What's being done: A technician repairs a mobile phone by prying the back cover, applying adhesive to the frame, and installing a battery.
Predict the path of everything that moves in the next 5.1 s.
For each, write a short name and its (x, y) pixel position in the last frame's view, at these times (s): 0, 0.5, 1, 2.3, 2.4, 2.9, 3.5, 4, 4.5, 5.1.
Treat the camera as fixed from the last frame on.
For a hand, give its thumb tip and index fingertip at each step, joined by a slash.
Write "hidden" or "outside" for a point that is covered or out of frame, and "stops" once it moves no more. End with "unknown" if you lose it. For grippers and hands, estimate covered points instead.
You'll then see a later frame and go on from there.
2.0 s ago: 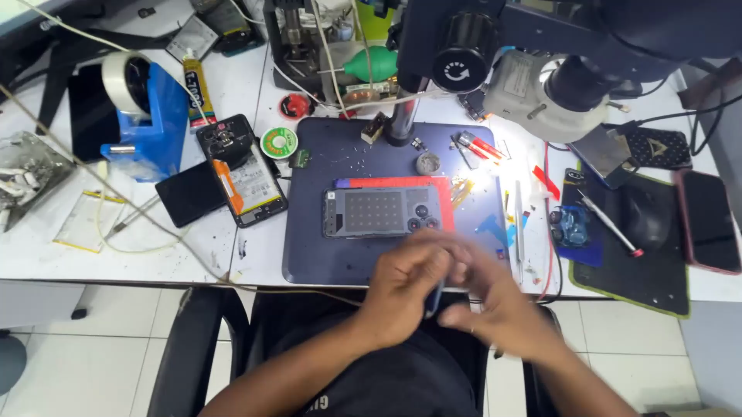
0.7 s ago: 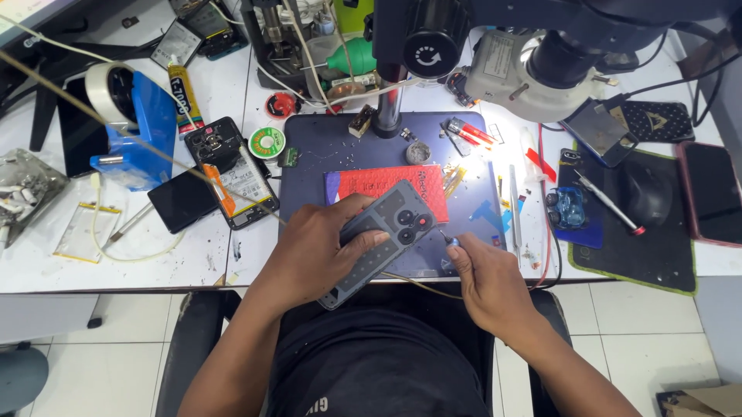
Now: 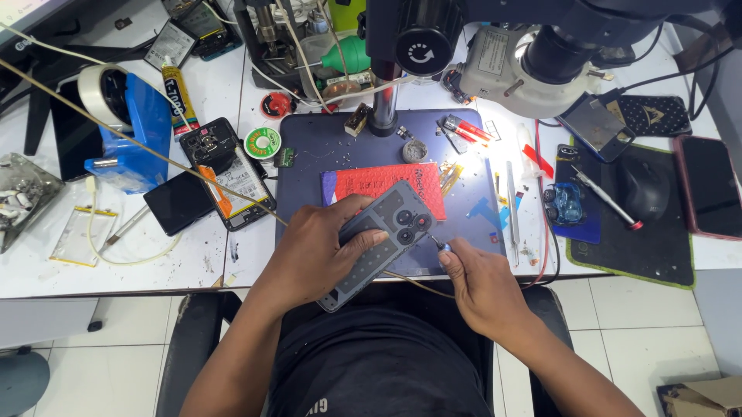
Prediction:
grey phone back cover: (373, 243) (375, 245) (377, 244) (352, 263) (354, 264) (354, 263) (355, 261) (355, 266) stops
blue corded rotary tool: (452, 255) (453, 255) (452, 258) (443, 264) (441, 265) (437, 266) (434, 269) (433, 274) (432, 274) (428, 279)
left hand: (379, 229)/(380, 212) (383, 232)/(381, 215) (383, 228)/(379, 213) (385, 240)/(369, 207) (385, 237)/(371, 203) (385, 241)/(370, 209) (386, 237)/(373, 205) (388, 233)/(379, 224) (393, 236)/(381, 224) (395, 240)/(383, 229)
right hand: (447, 253)/(448, 270) (450, 252)/(449, 270) (445, 257)/(451, 275) (435, 264)/(441, 275) (431, 266)/(442, 278) (425, 265)/(437, 277) (426, 270)/(436, 283) (427, 276)/(432, 287) (422, 277)/(432, 281) (419, 282)/(431, 288)

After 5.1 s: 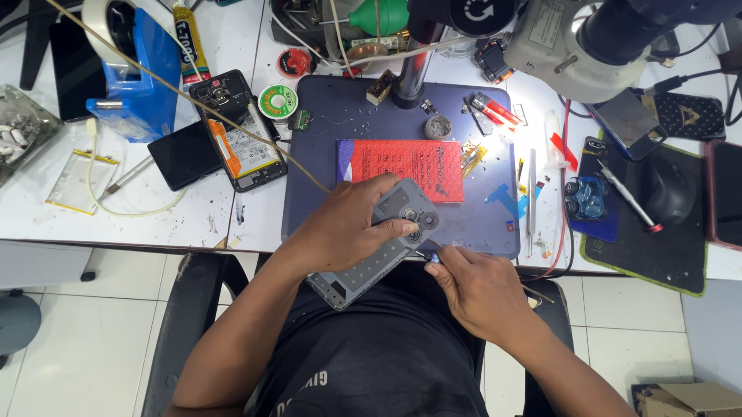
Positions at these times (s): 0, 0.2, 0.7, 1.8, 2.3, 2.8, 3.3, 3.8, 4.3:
grey phone back cover: (372, 243) (372, 240) (373, 241) (440, 220) (400, 206) stops
blue corded rotary tool: (439, 261) (441, 257) (439, 262) (498, 255) (457, 240) (450, 241) (453, 240) (447, 245) (439, 251)
left hand: (416, 216)/(401, 204) (417, 213)/(403, 203) (410, 214)/(395, 205) (427, 236)/(431, 221) (394, 214)/(404, 193) stops
right hand: (431, 263)/(441, 270) (433, 260)/(442, 269) (430, 265)/(438, 272) (485, 217)/(477, 241) (451, 243)/(443, 229) (446, 245)/(440, 234) (449, 240)/(442, 231) (442, 247)/(437, 239) (435, 252)/(430, 246)

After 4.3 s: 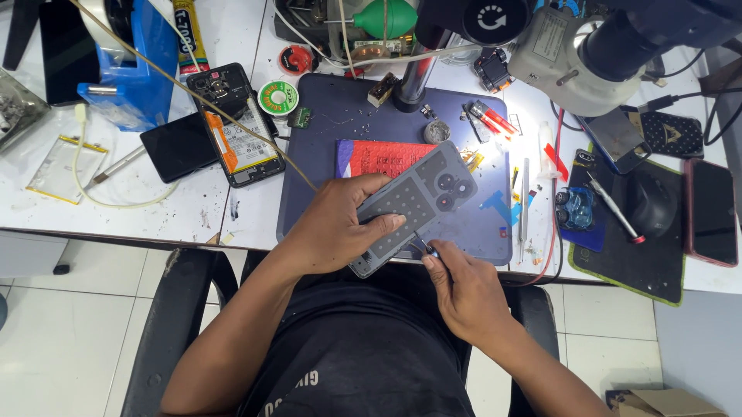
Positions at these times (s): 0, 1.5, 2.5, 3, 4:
grey phone back cover: (406, 208) (406, 205) (409, 205) (407, 203) (382, 176)
blue corded rotary tool: (435, 255) (433, 255) (426, 261) (430, 256) (451, 286)
left hand: (394, 217)/(407, 196) (399, 214)/(399, 218) (403, 214)/(394, 223) (402, 213)/(399, 219) (447, 224)/(442, 211)
right hand: (431, 256)/(426, 250) (429, 262)/(427, 249) (422, 268)/(422, 256) (427, 263)/(424, 252) (442, 262)/(475, 204)

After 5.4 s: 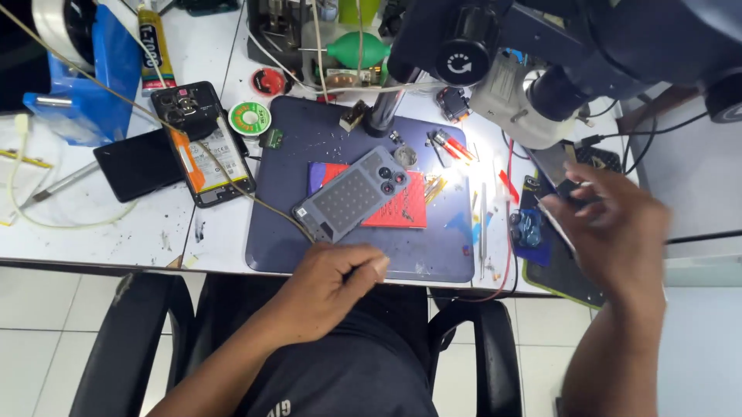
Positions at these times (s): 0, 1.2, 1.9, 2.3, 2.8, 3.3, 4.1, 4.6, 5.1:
grey phone back cover: (351, 195) (379, 205) (386, 210) (384, 210) (383, 208) (385, 208) (387, 205) (382, 202) (382, 201)
blue corded rotary tool: hidden (405, 272) (401, 271) (399, 272) (391, 280) (390, 281) (382, 290) (386, 283) (379, 293)
left hand: (384, 260)/(356, 286) (369, 218)/(369, 224) (372, 223)/(366, 237) (372, 222)/(369, 234) (372, 220)/(361, 239) (372, 221)/(358, 242) (372, 219)/(355, 242) (370, 217)/(358, 239) (370, 216)/(363, 235)
right hand: (547, 201)/(570, 167) (403, 280)/(397, 264) (399, 281)/(398, 270) (397, 284)/(395, 273) (388, 290)/(387, 276) (386, 293)/(383, 275) (381, 297)/(383, 285) (383, 294)/(384, 282) (378, 301)/(381, 296)

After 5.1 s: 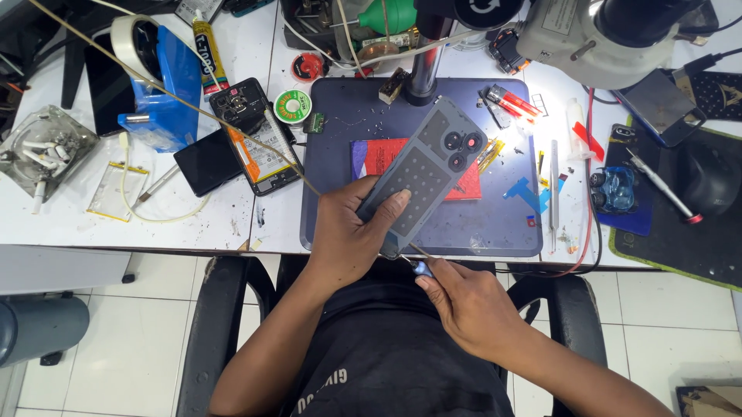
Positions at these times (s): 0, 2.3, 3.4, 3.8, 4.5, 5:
grey phone back cover: (420, 176) (426, 156) (393, 153) (398, 155) (398, 158) (415, 143)
blue corded rotary tool: (427, 272) hidden (446, 249) (443, 251) stops
left hand: (404, 194)/(399, 214) (377, 184)/(378, 156) (401, 202)/(392, 186) (400, 204)/(393, 184) (400, 204)/(392, 183) (384, 202)/(365, 182)

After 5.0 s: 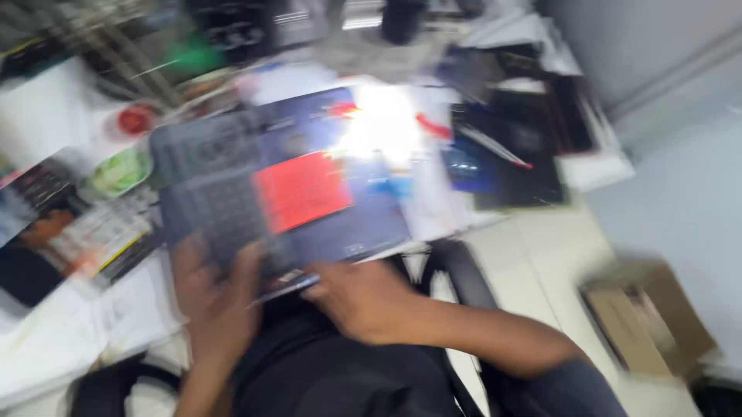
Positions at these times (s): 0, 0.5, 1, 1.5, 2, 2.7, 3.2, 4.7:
grey phone back cover: (220, 197) (168, 224) (173, 230) (174, 236) (176, 235) (169, 236) (151, 239) (187, 224)
blue corded rotary tool: (292, 289) (288, 291) (302, 283) (300, 283) (302, 284) (290, 292) (296, 283) (319, 281)
left hand: (212, 270)/(184, 258) (208, 261)/(186, 267) (226, 261)/(222, 257) (210, 273)/(208, 257) (211, 276)/(211, 261) (209, 272)/(201, 257) (198, 274)/(194, 261) (205, 256)/(202, 240)
right hand: (286, 304)/(274, 292) (306, 297)/(302, 280) (308, 291)/(299, 271) (302, 293)/(294, 273) (304, 294)/(294, 274) (290, 297)/(276, 294) (296, 292)/(286, 275) (306, 270)/(293, 267)

